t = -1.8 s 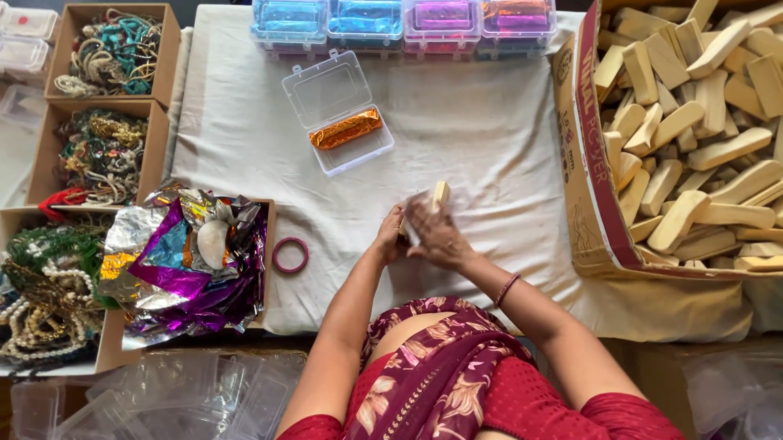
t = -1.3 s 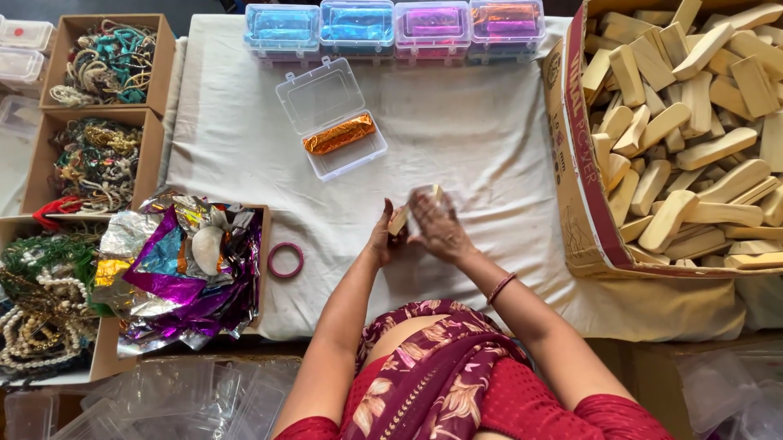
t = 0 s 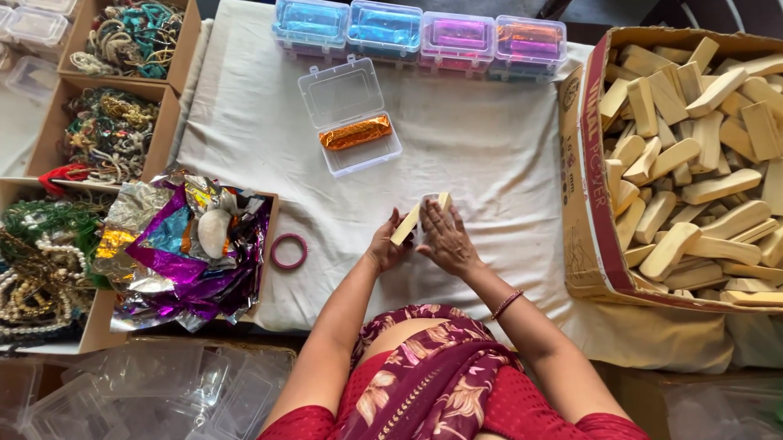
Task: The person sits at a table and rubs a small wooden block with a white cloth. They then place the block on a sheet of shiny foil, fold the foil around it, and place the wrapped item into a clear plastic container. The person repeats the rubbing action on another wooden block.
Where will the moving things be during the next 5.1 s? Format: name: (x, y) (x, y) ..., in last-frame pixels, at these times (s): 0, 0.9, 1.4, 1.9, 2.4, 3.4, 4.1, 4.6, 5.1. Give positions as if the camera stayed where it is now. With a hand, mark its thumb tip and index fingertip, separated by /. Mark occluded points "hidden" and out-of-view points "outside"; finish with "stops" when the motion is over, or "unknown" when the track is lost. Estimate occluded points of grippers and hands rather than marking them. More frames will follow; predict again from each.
white cloth: (429, 208) (417, 205) (406, 215) (421, 202) (405, 237) (397, 234) (401, 244) (406, 221) (405, 221)
right hand: (414, 253)/(418, 211) (403, 260)/(403, 217) (391, 263)/(394, 221) (400, 248)/(399, 210) (414, 243)/(403, 235) (398, 261)/(402, 217) (405, 237)/(403, 224) (416, 226)/(408, 216) (404, 242)/(406, 217)

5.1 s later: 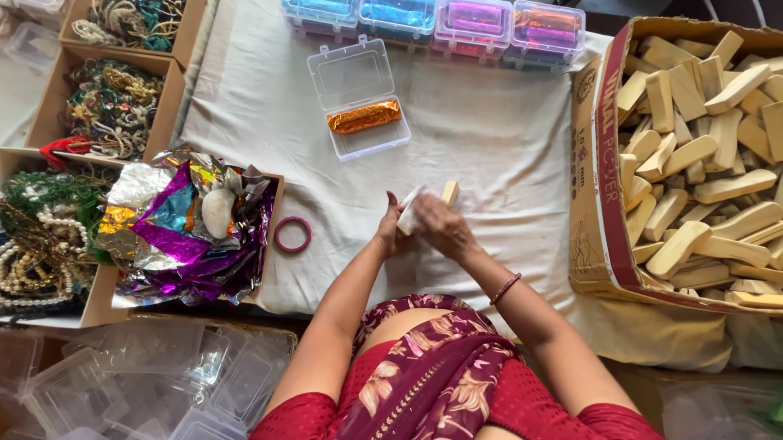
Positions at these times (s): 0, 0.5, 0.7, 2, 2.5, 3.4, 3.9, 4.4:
pale wooden block: (409, 218) (421, 203) (407, 222) (407, 219) (405, 222) (408, 219) (424, 205) (410, 221)
right hand: (410, 230)/(413, 206) (399, 251)/(403, 206) (405, 241)/(412, 199) (408, 241)/(412, 210) (408, 233)/(412, 211) (417, 229)/(414, 217) (419, 230)/(413, 224) (423, 216)/(418, 209)

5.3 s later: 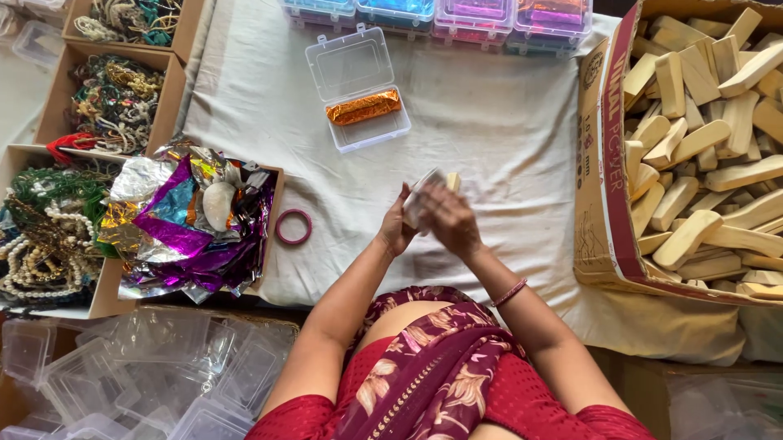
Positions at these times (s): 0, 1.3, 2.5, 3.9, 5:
pale wooden block: (415, 214) (436, 207) (428, 200) (436, 215) (418, 215)
white cloth: (423, 197) (447, 177) (447, 180) (450, 175) (428, 198)
left hand: (402, 186)/(427, 187) (434, 188)/(445, 172) (420, 185)/(436, 186) (434, 192)/(449, 188) (406, 198)/(422, 197)
right hand: (417, 216)/(418, 204) (434, 213)/(442, 179) (454, 193)/(452, 179) (434, 224)/(445, 178) (420, 230)/(420, 198)

